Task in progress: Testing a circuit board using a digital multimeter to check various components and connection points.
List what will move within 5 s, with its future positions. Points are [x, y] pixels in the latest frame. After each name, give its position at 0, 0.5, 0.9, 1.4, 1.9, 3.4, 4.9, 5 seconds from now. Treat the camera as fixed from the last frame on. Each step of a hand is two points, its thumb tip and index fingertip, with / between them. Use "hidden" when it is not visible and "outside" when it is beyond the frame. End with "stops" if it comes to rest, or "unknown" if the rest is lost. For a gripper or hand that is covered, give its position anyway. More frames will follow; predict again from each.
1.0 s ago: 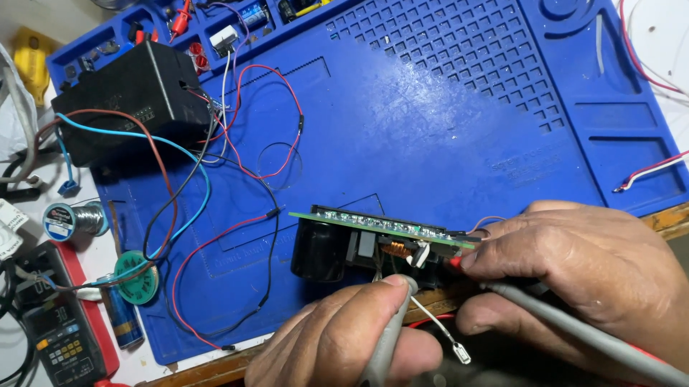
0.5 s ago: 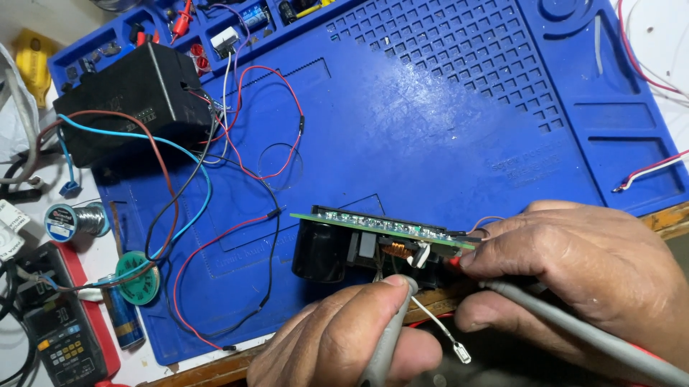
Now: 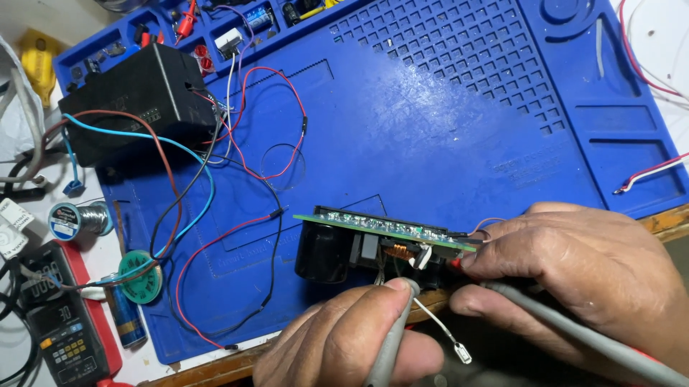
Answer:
gray multimeter probe: [392, 339] [392, 341] [387, 328] [381, 322] [375, 318] stops
gray multimeter probe with red lead: [573, 328] [574, 328] [571, 320] [568, 315] [569, 316] [576, 297] stops
left hand: [444, 332]/[397, 285] [423, 351]/[391, 293] [418, 339]/[386, 286] [415, 316]/[387, 281] [405, 309]/[390, 273] [384, 309]/[381, 279] [386, 303]/[379, 278] [388, 302]/[379, 278]
right hand: [459, 304]/[472, 266] [460, 301]/[470, 265] [464, 298]/[469, 262] [464, 297]/[470, 261] [463, 300]/[471, 262] [477, 317]/[470, 259] stops

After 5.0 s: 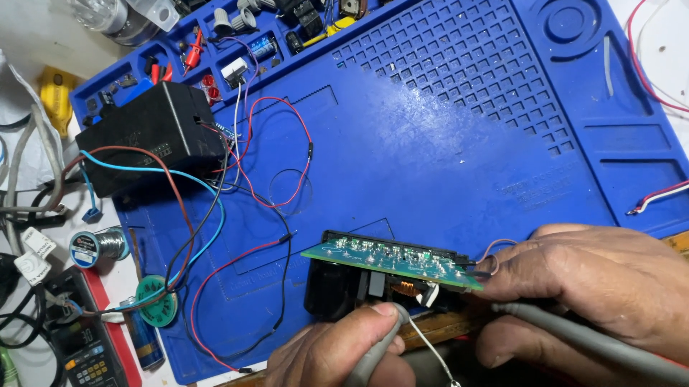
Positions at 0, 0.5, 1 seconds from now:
gray multimeter probe: [376, 352] [373, 356] outside
gray multimeter probe with red lead: [589, 335] [588, 337] [592, 354]
left hand: [394, 335]/[384, 310] [403, 354]/[388, 311] outside/[383, 320]

